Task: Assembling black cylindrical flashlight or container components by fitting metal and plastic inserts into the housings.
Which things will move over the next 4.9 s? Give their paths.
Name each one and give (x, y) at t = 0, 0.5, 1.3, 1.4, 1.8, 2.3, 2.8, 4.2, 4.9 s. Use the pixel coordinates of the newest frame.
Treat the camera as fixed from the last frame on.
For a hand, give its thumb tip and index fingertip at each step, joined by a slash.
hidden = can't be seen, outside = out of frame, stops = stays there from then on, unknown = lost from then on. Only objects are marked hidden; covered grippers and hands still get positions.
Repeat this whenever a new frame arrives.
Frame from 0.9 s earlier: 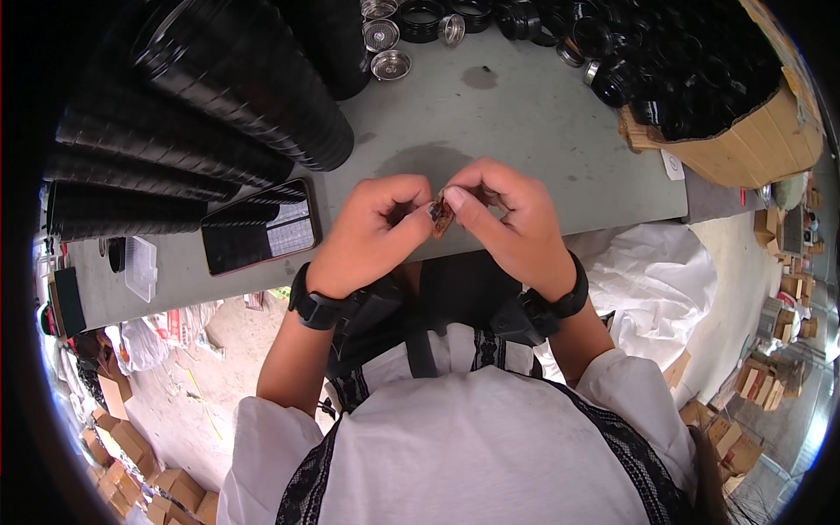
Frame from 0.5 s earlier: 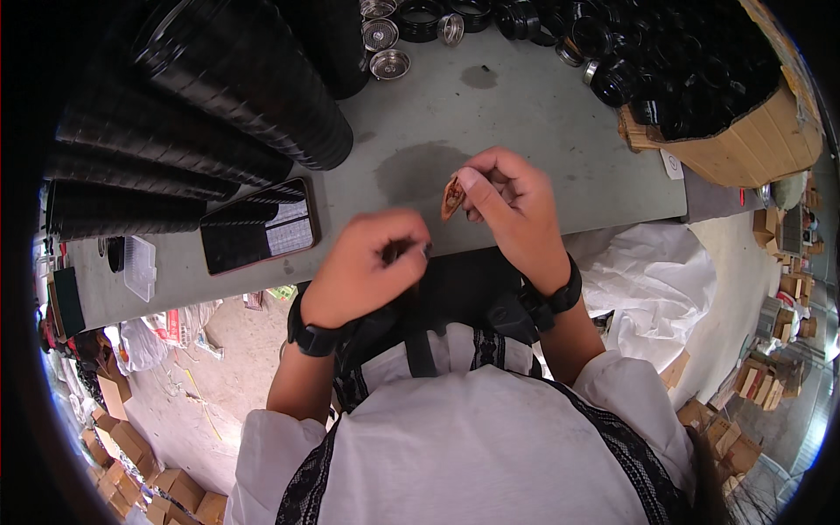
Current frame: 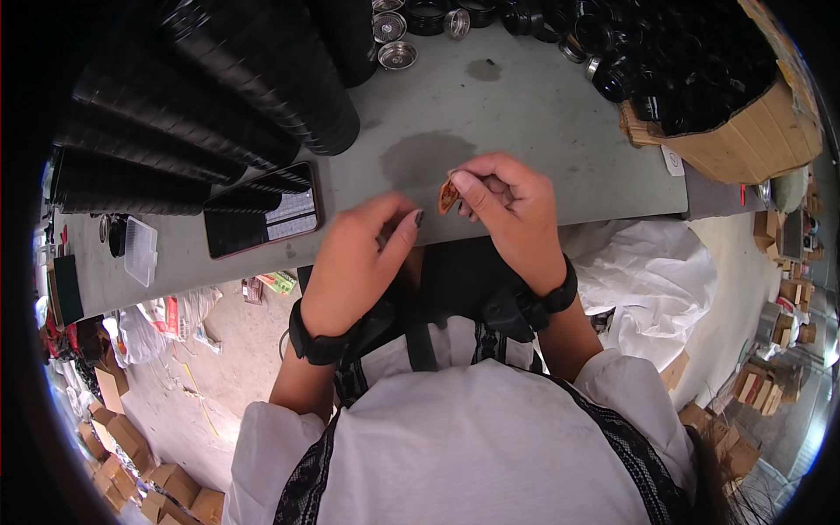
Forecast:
brown fibrous betel nut: (448, 197) (430, 219) (424, 229) (422, 232) (415, 247) (381, 239) (413, 192) (522, 198) (517, 236)
left hand: (419, 227)/(416, 222) (434, 199)/(435, 212) (398, 196)/(410, 234) (395, 199)/(406, 238) (386, 217)/(409, 243) (314, 194)/(363, 222) (356, 190)/(392, 187) (504, 211)/(498, 215) (492, 238)/(488, 234)
right hand: (458, 182)/(456, 181) (444, 193)/(441, 190) (426, 205)/(438, 208) (426, 209)/(440, 214) (425, 232)/(441, 232) (426, 242)/(436, 233) (458, 182)/(461, 179) (590, 259)/(596, 246) (524, 228)/(527, 215)

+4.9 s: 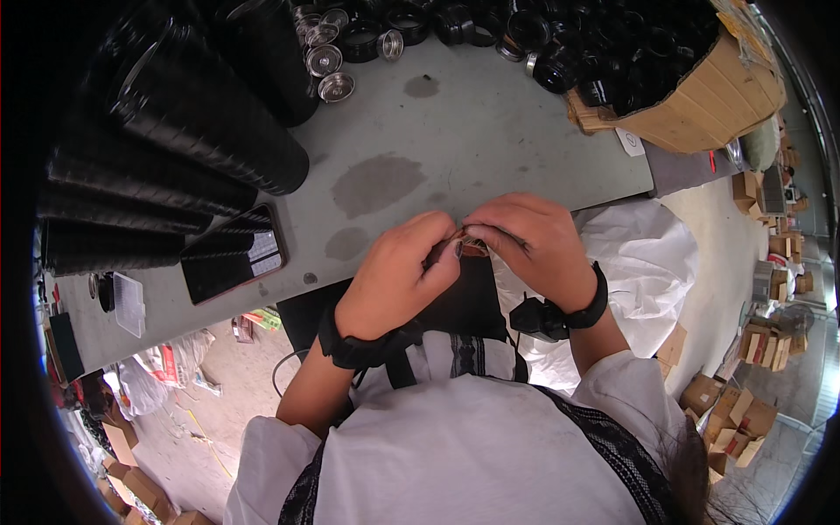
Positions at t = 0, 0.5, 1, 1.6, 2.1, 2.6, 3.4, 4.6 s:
brown fibrous betel nut: (470, 244) (479, 253) (476, 246) (466, 260) (472, 265) (467, 254) hidden (457, 281)
left hand: (446, 250)/(442, 246) (453, 255)/(450, 255) (446, 260)/(447, 253) (447, 271)/(447, 263) (455, 276)/(454, 269) (439, 254)/(436, 262) (450, 278)/(440, 268) (422, 292)/(429, 284)
right hand: (476, 235)/(477, 222) (550, 242)/(549, 231) (476, 248)/(476, 230) (474, 259)/(466, 247) (483, 263)/(472, 254) (551, 241)/(546, 226) (470, 236)/(464, 227) (567, 267)/(556, 252)

